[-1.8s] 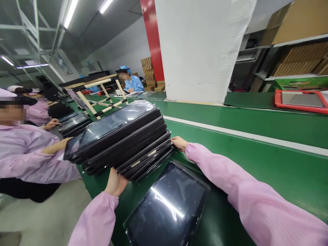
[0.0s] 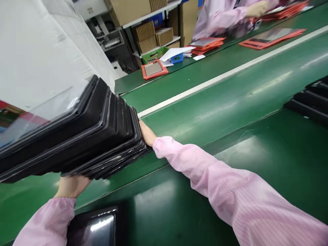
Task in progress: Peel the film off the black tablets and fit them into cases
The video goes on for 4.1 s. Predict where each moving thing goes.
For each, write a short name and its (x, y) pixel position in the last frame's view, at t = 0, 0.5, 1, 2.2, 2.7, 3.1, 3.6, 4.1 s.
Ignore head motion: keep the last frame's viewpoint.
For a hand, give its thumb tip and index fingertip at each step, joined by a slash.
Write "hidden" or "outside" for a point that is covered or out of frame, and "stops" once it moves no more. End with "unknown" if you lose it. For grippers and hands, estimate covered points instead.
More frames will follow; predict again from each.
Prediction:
tall stack of black tablets: (82, 137) (82, 149) stops
black tablet: (95, 229) outside outside (143, 234) (188, 193) stops

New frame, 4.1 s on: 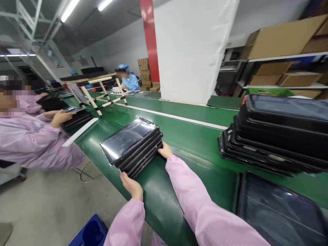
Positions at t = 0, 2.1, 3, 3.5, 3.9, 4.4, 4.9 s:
short stack of black tablets: (133, 147) (159, 171) stops
black tablet: (282, 213) (209, 207) (188, 190) (191, 194) (211, 210) (216, 214) (224, 211)
right hand: (155, 147)/(157, 144) outside outside outside outside outside outside

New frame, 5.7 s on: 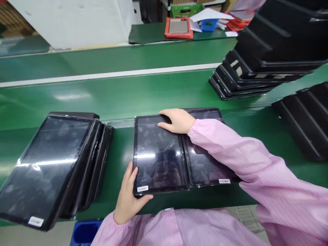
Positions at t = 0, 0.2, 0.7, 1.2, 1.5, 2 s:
clear protective film: hidden hidden (156, 151) (154, 144) (152, 146) (151, 146)
left hand: (150, 191)/(137, 167) (142, 191)/(141, 174) (127, 182)/(131, 183) (129, 186)/(132, 185) stops
right hand: (159, 124)/(159, 115) (160, 120)/(158, 114) (169, 106)/(165, 102) (176, 105)/(173, 106) (167, 108)/(167, 105) (166, 113)/(164, 111)

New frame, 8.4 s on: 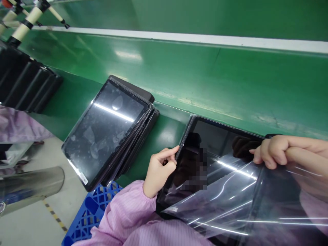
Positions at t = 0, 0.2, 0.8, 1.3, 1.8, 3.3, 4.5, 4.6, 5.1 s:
black tablet: (210, 178) (210, 179) (211, 182) (211, 183) (213, 194) (241, 220) (231, 221) stops
clear protective film: hidden hidden (245, 201) (221, 191) (215, 201) (264, 232) (258, 238) (258, 237) (258, 240)
left hand: (175, 163)/(181, 147) (175, 164)/(180, 147) (175, 162)/(179, 148) (167, 173)/(179, 154) (180, 202)/(183, 161) (185, 239)/(201, 191) (177, 220)/(200, 208) (177, 219)/(200, 211) (178, 217)/(199, 207)

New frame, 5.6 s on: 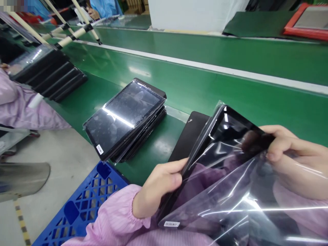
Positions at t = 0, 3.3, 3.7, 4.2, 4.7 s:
black tablet: (223, 183) hidden (226, 183) (220, 176) (214, 171)
clear protective film: (246, 204) hidden (219, 174) (212, 167) (208, 161)

